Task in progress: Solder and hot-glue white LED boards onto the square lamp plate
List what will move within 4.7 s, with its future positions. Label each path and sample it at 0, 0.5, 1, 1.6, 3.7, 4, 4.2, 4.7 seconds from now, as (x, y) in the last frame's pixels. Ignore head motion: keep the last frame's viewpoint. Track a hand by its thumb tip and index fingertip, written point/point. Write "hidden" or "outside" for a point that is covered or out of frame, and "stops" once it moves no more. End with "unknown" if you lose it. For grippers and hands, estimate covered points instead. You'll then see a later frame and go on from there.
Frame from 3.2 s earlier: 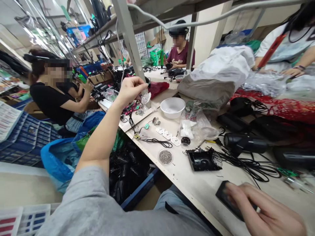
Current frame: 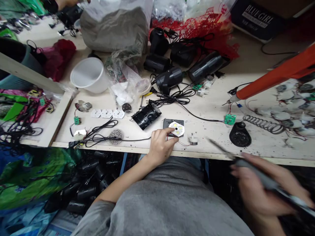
soldering iron: (261, 178) (211, 170) (208, 171) (205, 175) hidden (302, 174) (269, 169) (222, 166)
left hand: (173, 139)/(178, 139) (174, 140)/(178, 140) (173, 140)/(177, 141) (173, 141)/(176, 142) (195, 101)/(200, 98) (191, 102)/(194, 104) (194, 97)/(197, 100) (162, 111)/(155, 110)
right hand: (222, 162)/(224, 152) (188, 149)/(189, 146) (186, 148)/(187, 146) (183, 148)/(184, 147) unknown

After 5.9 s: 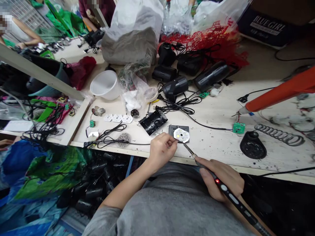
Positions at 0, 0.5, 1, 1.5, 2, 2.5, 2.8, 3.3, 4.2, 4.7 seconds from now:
soldering iron: (220, 184) (215, 182) (213, 181) (211, 179) (209, 182) (219, 190) (219, 191) (216, 189) (211, 182) (214, 188)
right hand: (203, 166)/(195, 158) (197, 163)/(191, 156) (197, 162)/(190, 156) (195, 160)/(189, 154) (195, 162)/(187, 157) (200, 167)/(195, 159) (201, 167)/(195, 161) (199, 166)/(192, 161) (196, 162)/(189, 157) (198, 165)/(192, 160)

